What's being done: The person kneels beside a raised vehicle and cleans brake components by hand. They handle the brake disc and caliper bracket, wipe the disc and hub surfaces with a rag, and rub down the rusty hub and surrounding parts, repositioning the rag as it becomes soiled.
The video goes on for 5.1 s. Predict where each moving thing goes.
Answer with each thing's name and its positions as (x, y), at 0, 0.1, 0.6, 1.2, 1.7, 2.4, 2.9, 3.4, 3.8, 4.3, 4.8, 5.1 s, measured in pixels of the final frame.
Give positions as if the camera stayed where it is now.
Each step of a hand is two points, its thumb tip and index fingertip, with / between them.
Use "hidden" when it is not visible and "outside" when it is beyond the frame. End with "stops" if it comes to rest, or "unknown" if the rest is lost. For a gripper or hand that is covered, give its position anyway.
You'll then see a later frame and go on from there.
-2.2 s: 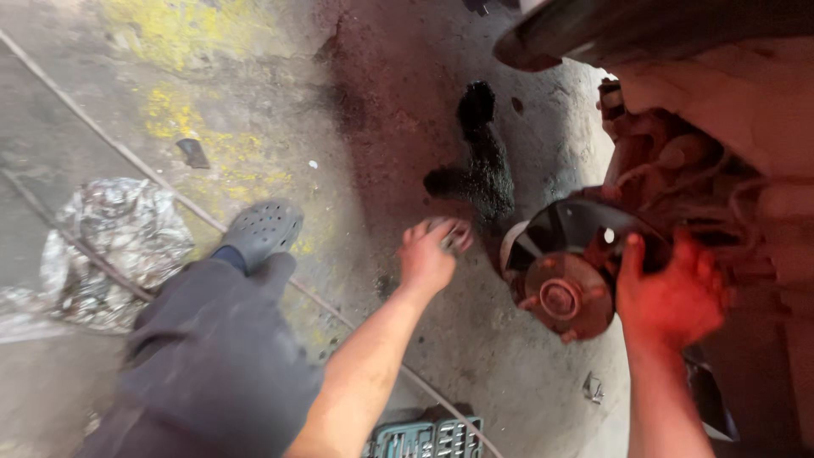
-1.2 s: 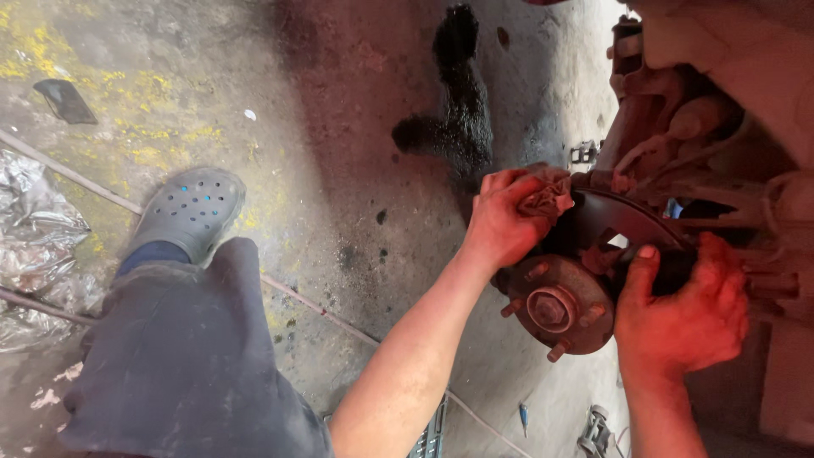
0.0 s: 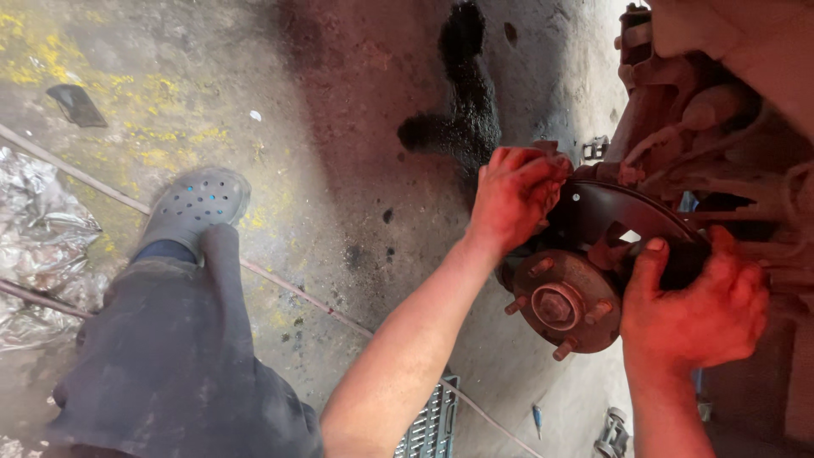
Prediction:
dirty grey rag: (549, 178) (551, 183) (531, 203) (502, 236) (508, 232) (474, 274) (454, 291) (499, 253) (554, 166) (515, 158) (626, 398) outside
left hand: (556, 189)/(566, 168) (554, 193)/(565, 172) (534, 206)/(549, 183) (499, 225)/(508, 212) (514, 212)/(520, 203) (471, 252)/(470, 248) (457, 265)/(452, 262) (502, 243)/(497, 238) (560, 193)/(572, 173) (594, 175)/(611, 160) (587, 413)/(610, 414) outside
right hand: (662, 264)/(709, 251) (662, 267)/(709, 253) (666, 269)/(709, 255) (668, 271)/(714, 255) (670, 273)/(715, 257) (680, 277)/(724, 258) (678, 274)/(721, 254) (669, 264)/(716, 251) (652, 252)/(703, 243) (559, 330)/(642, 341) (400, 326)/(419, 316) (409, 344)/(389, 316)

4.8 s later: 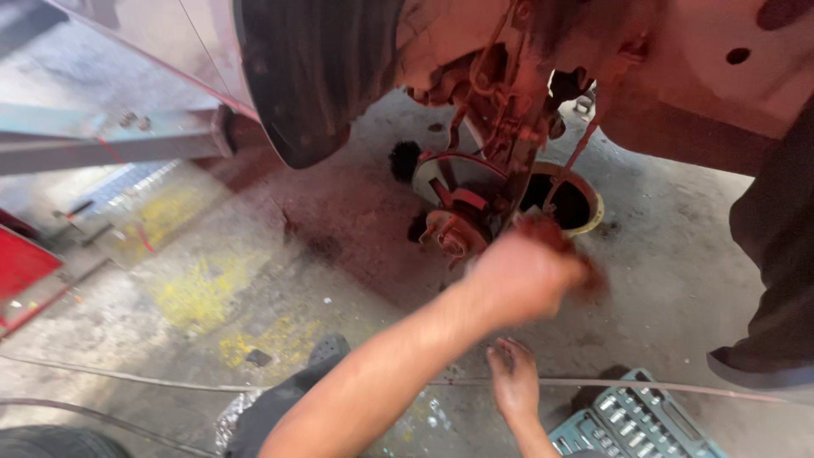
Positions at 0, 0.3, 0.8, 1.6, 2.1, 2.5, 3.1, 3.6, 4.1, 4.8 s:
dirty grey rag: (560, 252) (533, 372) (461, 351) (552, 157) (537, 157) (542, 160) (553, 160) (587, 351) (445, 349) (418, 261)
left hand: (549, 285)/(562, 271) (528, 403)/(533, 389) (455, 324)/(446, 318) (520, 376)/(514, 364) (565, 397)/(560, 378) (560, 401)/(555, 385) (550, 405)/(552, 380) (524, 368)/(513, 356) (434, 333)/(430, 313) (409, 223)/(418, 211)
right hand: (493, 355)/(506, 338) (491, 358)/(466, 350) (503, 359)/(480, 345) (510, 209)/(479, 184) (531, 210)/(491, 194) (518, 208)/(473, 191) (539, 219)/(501, 196) (594, 360)/(578, 307) (435, 391)/(465, 323) (454, 363)/(473, 314)

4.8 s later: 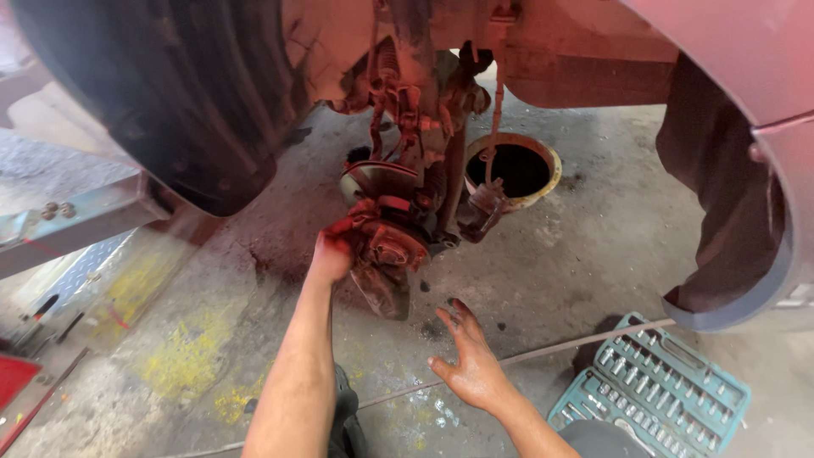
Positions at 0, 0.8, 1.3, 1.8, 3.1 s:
dirty grey rag: (379, 270) (337, 219) (377, 254) (369, 271) (467, 278)
left hand: (360, 235)/(365, 220) (404, 240)/(405, 226) (371, 224)/(388, 218) (351, 235)/(362, 219) (454, 270)/(439, 245)
right hand: (434, 364)/(442, 310) (430, 360)/(433, 316) (438, 349)/(444, 307) (448, 354)/(451, 314) (451, 358)/(461, 325)

